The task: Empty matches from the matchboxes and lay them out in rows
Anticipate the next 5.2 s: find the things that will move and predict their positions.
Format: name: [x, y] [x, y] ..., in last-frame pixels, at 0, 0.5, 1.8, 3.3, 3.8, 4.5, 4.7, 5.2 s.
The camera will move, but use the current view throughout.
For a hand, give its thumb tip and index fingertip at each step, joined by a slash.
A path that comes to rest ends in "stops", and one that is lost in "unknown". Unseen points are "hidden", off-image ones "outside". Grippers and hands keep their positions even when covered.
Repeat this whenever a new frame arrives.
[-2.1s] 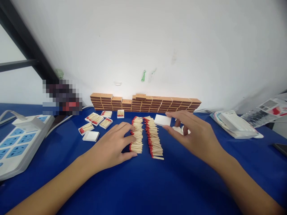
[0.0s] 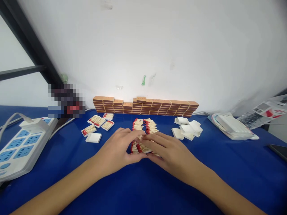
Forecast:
white matchbox tray with matches: [141, 145] [149, 135] [126, 128] stops
left hand: [144, 153]/[147, 137] [141, 145]/[143, 130] [128, 134]/[124, 125] [124, 131]/[122, 122] [125, 132]/[122, 124] stops
right hand: [147, 153]/[137, 143] [157, 140]/[148, 139] [148, 129]/[146, 131] [143, 131]/[144, 129] [140, 132]/[139, 133] [141, 131]/[140, 133] [141, 130]/[140, 132] [144, 130]/[143, 133]

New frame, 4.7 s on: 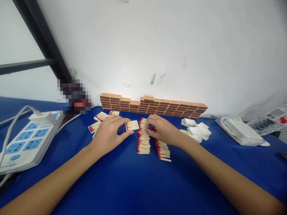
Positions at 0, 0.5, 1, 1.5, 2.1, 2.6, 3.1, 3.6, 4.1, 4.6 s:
white matchbox tray with matches: [132, 125] [132, 126] [132, 126] [136, 129] [141, 133] [150, 139] [152, 142] [153, 142] [153, 142] [173, 125]
left hand: [133, 131]/[131, 122] [133, 131]/[131, 122] [133, 131]/[131, 123] [138, 136]/[136, 126] [141, 139]/[139, 129] [149, 147]/[147, 134] [151, 148]/[148, 128] [151, 148]/[149, 127] [152, 149]/[148, 127] [141, 134]/[137, 119]
right hand: [147, 129]/[147, 131] [151, 129]/[150, 132] [152, 135]/[153, 138] [157, 125]/[153, 123] [183, 129]/[180, 127] [156, 144]/[149, 135] [154, 147]/[142, 137] [156, 146]/[148, 140] [157, 147]/[151, 145] [173, 126]/[171, 125]

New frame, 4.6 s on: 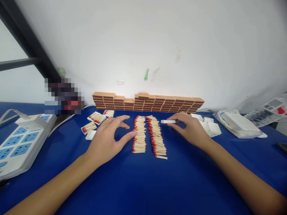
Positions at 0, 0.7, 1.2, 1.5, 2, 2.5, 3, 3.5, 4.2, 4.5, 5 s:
white matchbox tray with matches: [168, 122] [165, 122] [166, 122] [167, 114] [166, 114] [188, 120] [183, 122] stops
white matchbox tray with matches: [108, 122] [108, 122] [108, 122] [108, 122] [108, 122] [108, 122] [112, 123] [114, 125] [143, 146] [149, 143] [172, 133]
left hand: [134, 133]/[130, 118] [134, 134]/[132, 123] [135, 136]/[134, 127] [135, 137]/[134, 128] [134, 135]/[133, 128] [115, 128]/[113, 121] [116, 124]/[112, 125] [111, 128]/[119, 119] [137, 146]/[143, 127] [141, 148]/[145, 128] [133, 139]/[137, 125]
right hand: [169, 123]/[166, 122] [167, 118]/[163, 118] [164, 125]/[163, 119] [167, 115]/[165, 116] [166, 112]/[162, 117] [182, 120]/[179, 119] [177, 120]/[177, 122] [175, 121]/[174, 123] [145, 150]/[136, 141] [153, 145]/[144, 143] [172, 138]/[168, 130]

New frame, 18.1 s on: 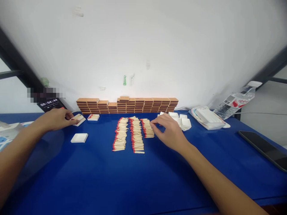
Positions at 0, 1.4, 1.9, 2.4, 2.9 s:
white matchbox tray with matches: [77, 119] hidden [96, 132] [100, 130] [122, 150]
white matchbox tray with matches: [80, 122] hidden [96, 135] [97, 134] [95, 133]
white matchbox tray with matches: [93, 118] hidden [97, 137] [96, 137] [95, 137]
right hand: [153, 123]/[152, 128] [153, 124]/[151, 127] [154, 123]/[152, 126] [144, 131]/[139, 131] [128, 154]/[122, 149]

